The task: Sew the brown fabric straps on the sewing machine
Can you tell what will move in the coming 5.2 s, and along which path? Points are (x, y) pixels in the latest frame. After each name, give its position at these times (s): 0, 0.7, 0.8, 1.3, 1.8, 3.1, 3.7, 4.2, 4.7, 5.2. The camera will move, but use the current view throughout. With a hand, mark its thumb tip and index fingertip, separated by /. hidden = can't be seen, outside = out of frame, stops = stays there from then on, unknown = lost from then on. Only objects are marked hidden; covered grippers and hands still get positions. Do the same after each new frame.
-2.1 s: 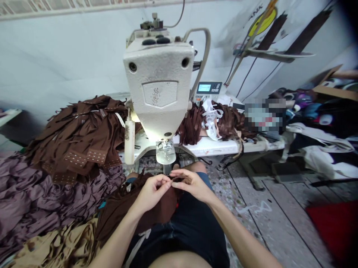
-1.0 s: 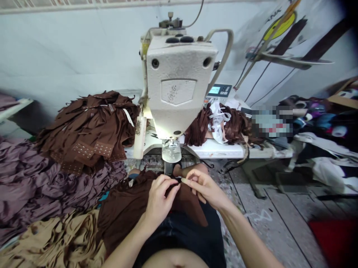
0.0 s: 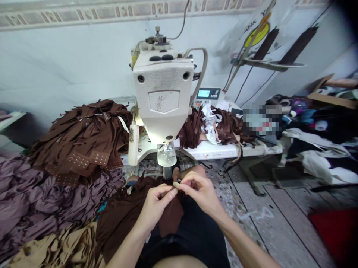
brown fabric garment: (169, 216) (166, 218) (166, 216) (166, 198) (174, 195) (158, 196) (160, 203) (170, 201) (168, 203) (176, 192)
left hand: (177, 191)/(181, 192) (176, 196)/(176, 191) (175, 195)/(171, 178) (164, 173)/(167, 166) (178, 175)/(179, 159) unknown
right hand: (177, 184)/(181, 188) (177, 191)/(177, 197) (177, 191)/(176, 196) (171, 156)/(173, 165) (172, 152)/(176, 153) (173, 166)/(173, 174) (185, 183)/(185, 182) (176, 186)/(173, 188) (172, 149)/(175, 150) (185, 167)/(181, 179)

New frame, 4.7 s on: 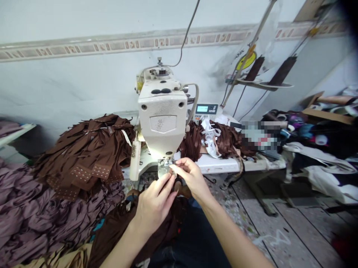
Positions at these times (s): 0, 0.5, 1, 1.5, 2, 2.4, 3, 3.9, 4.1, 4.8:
brown fabric garment: (168, 222) (176, 209) (173, 207) (170, 206) (167, 204) (167, 204) (167, 204) (166, 224) (165, 225) (166, 222)
brown fabric strap: hidden hidden hidden (237, 136) (203, 191) (211, 226) (186, 218) (174, 218) (174, 201) (177, 184)
right hand: (172, 164)/(176, 165) (186, 182)/(182, 195) (229, 142)/(229, 143) (236, 129)/(237, 133) (210, 189)/(210, 194) (214, 217)/(216, 219) (187, 214)/(184, 214) (173, 215)/(178, 224) (176, 181)/(178, 188) (178, 179)/(176, 192)

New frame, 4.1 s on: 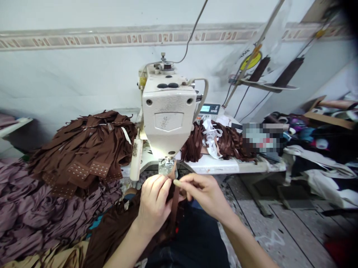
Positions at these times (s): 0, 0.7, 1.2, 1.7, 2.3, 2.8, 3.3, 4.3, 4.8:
brown fabric garment: (165, 227) (167, 224) (171, 222) (172, 217) (162, 215) (162, 233) (172, 225) (164, 210) (155, 215)
brown fabric strap: (175, 203) (178, 185) (176, 178) (177, 177) (175, 180) (178, 188) (173, 168) (179, 171) (192, 173)
left hand: (174, 192)/(172, 179) (169, 188)/(176, 179) (169, 182)/(175, 171) (164, 184)/(173, 170) (162, 182)/(161, 186) (174, 201)/(177, 189) (175, 196)/(178, 180) (153, 201)/(155, 193) (135, 216)/(132, 214)
right hand: (178, 182)/(179, 189) (180, 180)/(176, 192) (179, 179)/(177, 190) (185, 178)/(183, 186) (168, 192)/(181, 190) (179, 177)/(181, 178) (174, 158)/(174, 159) (185, 168)/(178, 173) (194, 185)/(202, 191)

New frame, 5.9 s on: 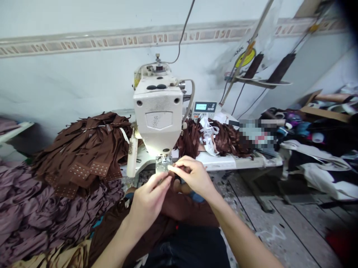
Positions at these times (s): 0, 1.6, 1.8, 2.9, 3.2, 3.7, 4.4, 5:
brown fabric garment: (175, 210) hidden (176, 195) (174, 205) (170, 207) (174, 206) (172, 207) (170, 202)
brown fabric strap: hidden (190, 127) (197, 151) (176, 215) (171, 214) (168, 179) (171, 176) (164, 181)
right hand: (170, 167)/(174, 172) (186, 119)/(188, 124) (193, 154)/(196, 158) (175, 216)/(182, 221) (170, 210)/(176, 216) (162, 168)/(169, 168) (174, 172)/(175, 181) (183, 172)/(183, 180)

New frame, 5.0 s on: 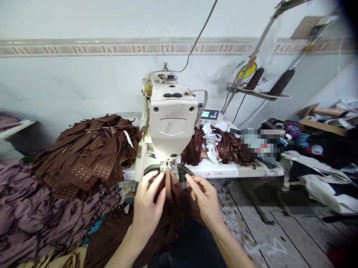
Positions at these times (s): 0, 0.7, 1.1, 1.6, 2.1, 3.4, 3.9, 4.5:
brown fabric garment: (175, 208) (175, 214) (177, 217) (182, 210) (182, 212) (185, 232) (185, 241) (180, 217)
brown fabric strap: (169, 186) (174, 186) (175, 185) (174, 170) (174, 170) hidden hidden hidden
left hand: (160, 187)/(163, 175) (168, 196)/(167, 198) (173, 195)/(176, 194) (173, 196)/(177, 181) (171, 193)/(176, 177) (179, 223)/(181, 220) (179, 225)/(181, 230) (173, 196)/(179, 187)
right hand: (188, 178)/(187, 186) (182, 186)/(183, 180) (177, 173)/(178, 176) (174, 161)/(172, 161) (172, 156)/(172, 157) unknown

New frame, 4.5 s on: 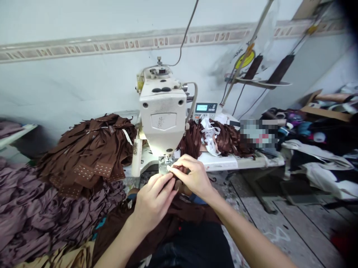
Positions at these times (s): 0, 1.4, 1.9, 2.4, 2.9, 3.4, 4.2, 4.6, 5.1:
brown fabric garment: (179, 210) (179, 208) (174, 209) (171, 207) (173, 214) (156, 216) hidden hidden hidden
brown fabric garment: hidden hidden hidden hidden hidden hidden (148, 228) (162, 224) (161, 221)
left hand: (171, 190)/(177, 181) (177, 182)/(177, 168) (168, 187)/(172, 174) (170, 197)/(168, 188) (175, 210)/(176, 214) (178, 228)/(182, 219) (147, 213)/(148, 215) (161, 201)/(163, 202) (165, 208)/(167, 204)
right hand: (170, 167)/(172, 171) (181, 169)/(180, 176) (185, 195)/(181, 196) (198, 199)/(189, 196) (190, 191)/(184, 188) (190, 199)/(190, 198) (158, 223)/(159, 208) (165, 217)/(171, 212) (174, 208)/(169, 204)

